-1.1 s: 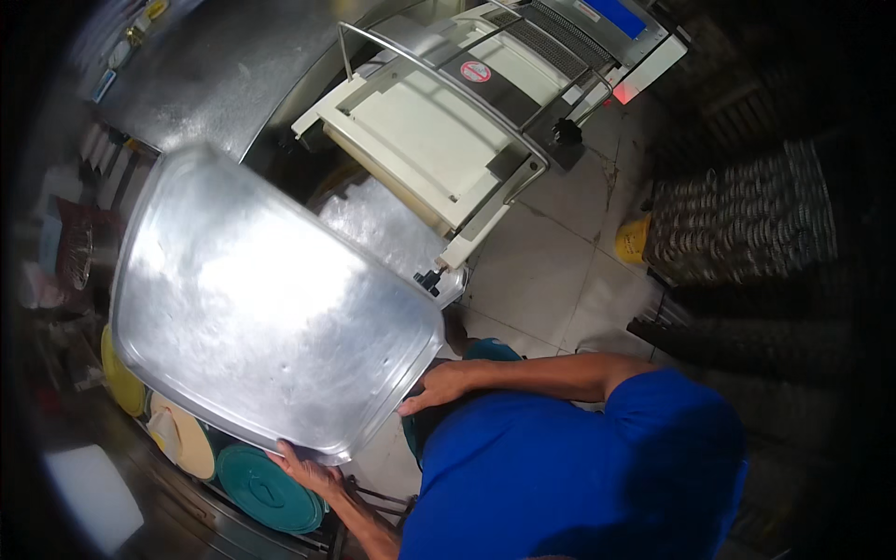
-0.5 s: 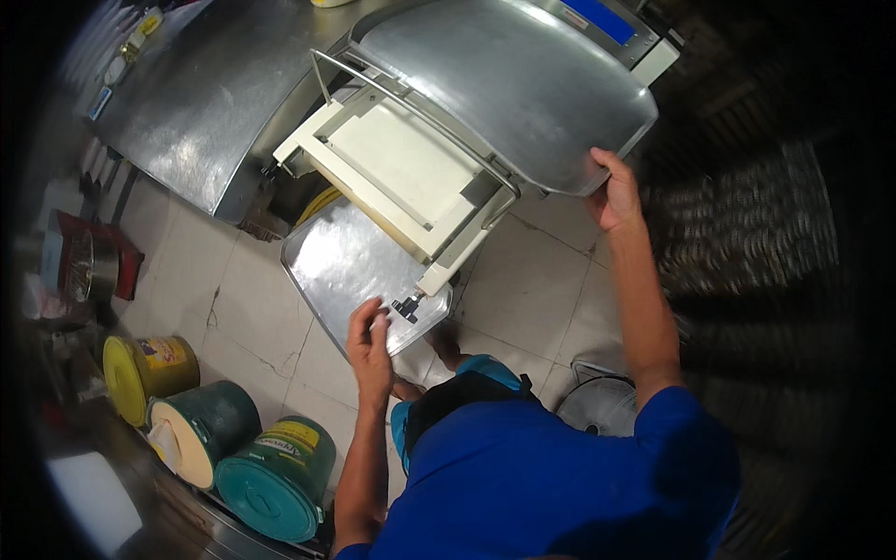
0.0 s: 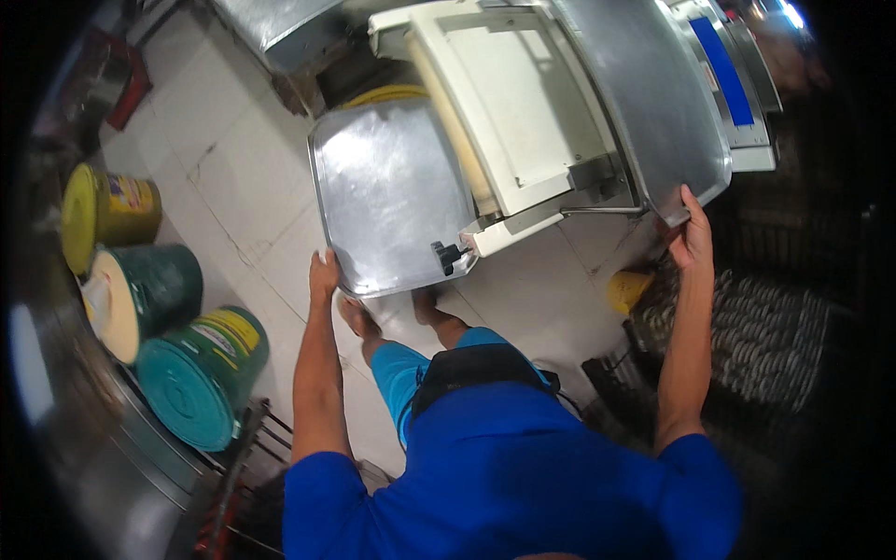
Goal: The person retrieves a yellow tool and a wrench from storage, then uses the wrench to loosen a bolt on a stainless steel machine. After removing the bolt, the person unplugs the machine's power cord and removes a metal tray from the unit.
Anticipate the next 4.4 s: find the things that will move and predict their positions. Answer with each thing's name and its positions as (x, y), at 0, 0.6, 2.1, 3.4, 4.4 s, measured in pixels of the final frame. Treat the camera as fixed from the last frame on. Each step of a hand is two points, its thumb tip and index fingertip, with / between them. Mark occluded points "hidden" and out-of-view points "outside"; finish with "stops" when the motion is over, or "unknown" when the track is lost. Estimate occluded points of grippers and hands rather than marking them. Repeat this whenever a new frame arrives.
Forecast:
large metal tray: (651, 98) (622, 70) outside hidden hidden
metal tray: (392, 196) (403, 181) (401, 135) stops
left hand: (332, 250)/(317, 250) (357, 234)/(357, 239) (205, 277)/(211, 280) (145, 97)/(165, 115) (94, 184)/(104, 195)
right hand: (686, 187)/(673, 182) (681, 180)/(675, 178) (230, 106)/(237, 104) (187, 76)/(204, 78) (148, 69)/(163, 69)

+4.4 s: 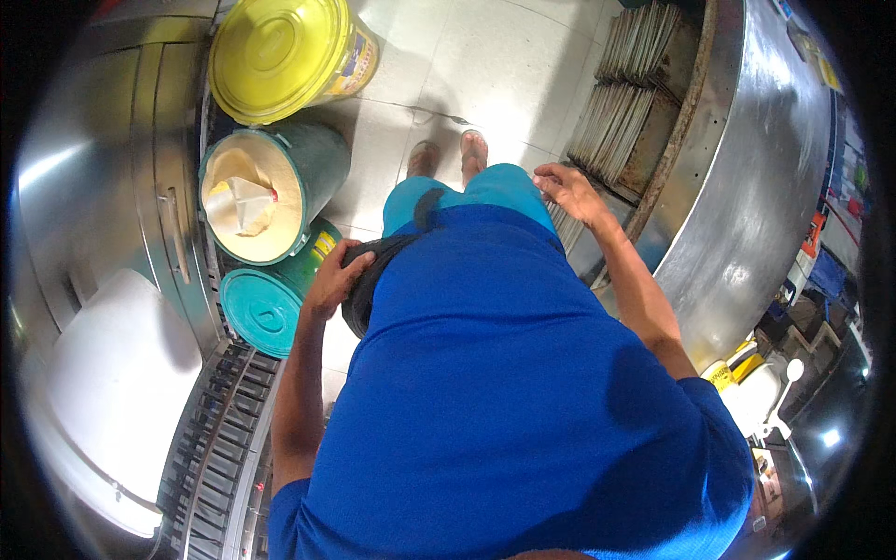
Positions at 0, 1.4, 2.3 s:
left hand: (370, 255)/(364, 249) (340, 285)/(337, 277) (411, 259)/(415, 246)
right hand: (536, 179)/(538, 174) (512, 197)/(518, 198) (458, 125)/(454, 123)

